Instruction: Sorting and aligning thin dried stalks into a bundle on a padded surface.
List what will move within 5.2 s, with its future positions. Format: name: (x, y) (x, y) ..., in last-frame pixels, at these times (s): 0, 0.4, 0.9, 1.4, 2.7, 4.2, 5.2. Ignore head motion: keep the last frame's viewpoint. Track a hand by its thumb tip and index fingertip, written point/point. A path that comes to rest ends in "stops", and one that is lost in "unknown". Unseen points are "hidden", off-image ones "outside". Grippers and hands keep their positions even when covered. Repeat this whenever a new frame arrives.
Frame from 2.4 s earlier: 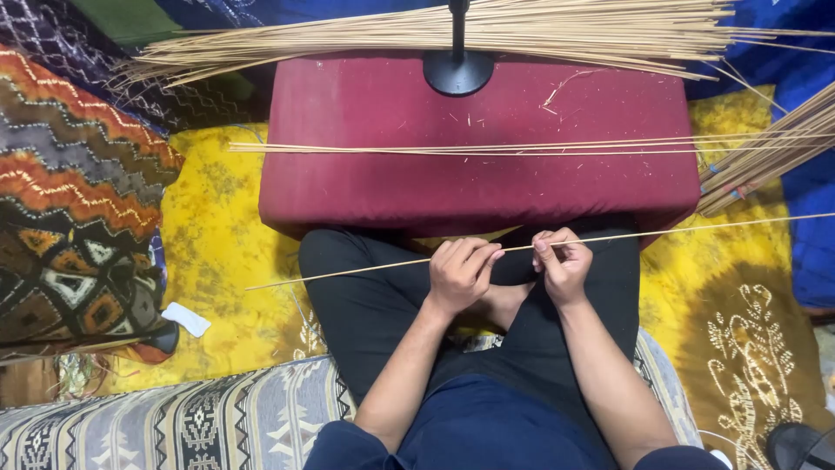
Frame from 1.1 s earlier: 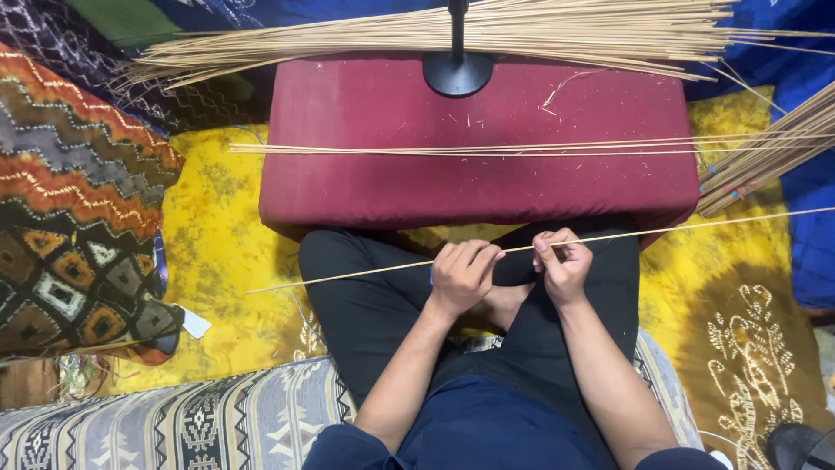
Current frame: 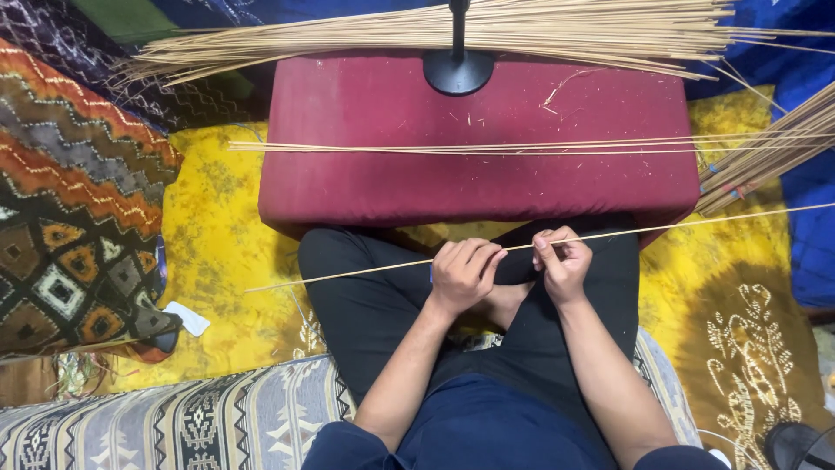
long thin dried stalk: (541, 244) (537, 245) (536, 247) (536, 247) (540, 244) (490, 253) (485, 250)
left hand: (504, 249)/(501, 248) (500, 247)/(498, 249) (499, 244)/(493, 251) (500, 244)/(491, 252) (506, 247)/(500, 246) (471, 244)/(473, 249) (468, 234)/(469, 237)
right hand: (537, 236)/(537, 248) (533, 237)/(534, 247) (531, 240)/(532, 251) (531, 239)/(532, 251) (537, 237)/(537, 249) (495, 256)/(491, 253) (491, 256)/(482, 253)

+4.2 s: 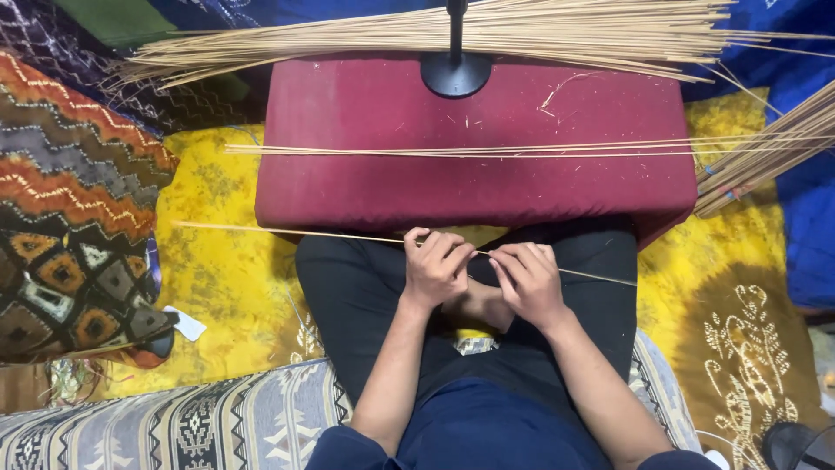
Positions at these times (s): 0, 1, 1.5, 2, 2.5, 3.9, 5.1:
left hand: (469, 246)/(471, 251) (466, 235)/(467, 239) (470, 234)/(474, 240) (458, 228)/(463, 234) (457, 226)/(463, 231) (467, 238)/(465, 231) (471, 239)/(472, 240)

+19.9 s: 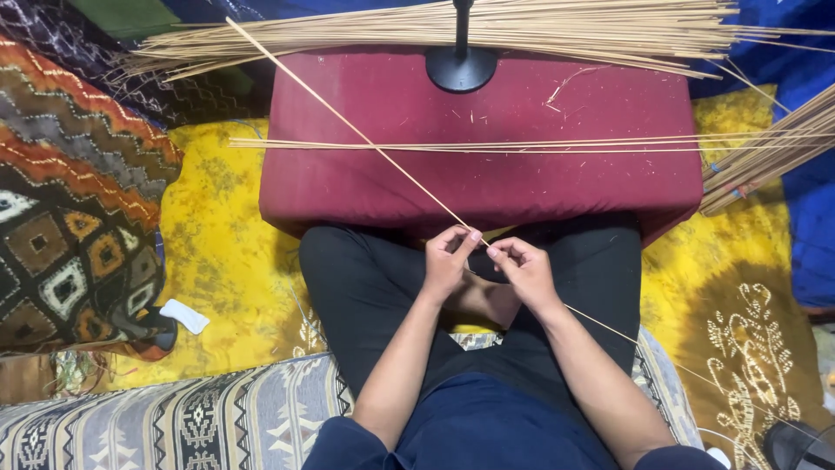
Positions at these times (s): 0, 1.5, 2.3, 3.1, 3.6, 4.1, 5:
left hand: (480, 234)/(479, 237) (447, 218)/(450, 217) (447, 221)/(448, 221) stops

